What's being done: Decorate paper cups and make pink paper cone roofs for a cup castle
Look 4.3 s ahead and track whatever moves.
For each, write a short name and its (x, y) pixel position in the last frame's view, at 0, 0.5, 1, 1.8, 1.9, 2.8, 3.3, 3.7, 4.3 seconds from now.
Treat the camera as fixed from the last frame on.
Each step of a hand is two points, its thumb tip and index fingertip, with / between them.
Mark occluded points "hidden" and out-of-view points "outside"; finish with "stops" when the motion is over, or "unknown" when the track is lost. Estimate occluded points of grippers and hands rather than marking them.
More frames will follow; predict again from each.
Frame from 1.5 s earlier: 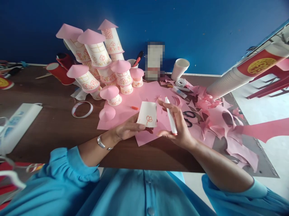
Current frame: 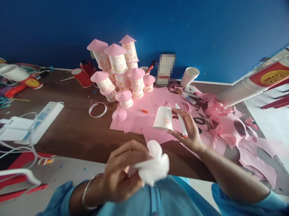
white marker with red end: (181, 121) (179, 120) (182, 119) (179, 120) (180, 120) (207, 132) (195, 141) (193, 141) (192, 140)
crumpled white tissue: hidden hidden (109, 122) (102, 114) stops
right hand: (167, 129)/(173, 110) (167, 130)/(172, 111) (167, 130)/(173, 110) (164, 131)/(172, 110) (165, 130)/(173, 108) (190, 131)/(183, 115) (179, 133)/(180, 133) (178, 133)/(178, 133) (177, 133)/(176, 131)

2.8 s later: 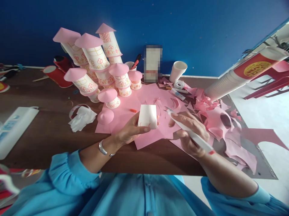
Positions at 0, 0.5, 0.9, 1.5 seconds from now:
white marker with red end: (191, 133) (181, 142) (179, 142) (178, 141)
right hand: (175, 132)/(167, 116) (166, 135)/(165, 135) (165, 134)/(163, 135) (164, 134)/(162, 133)

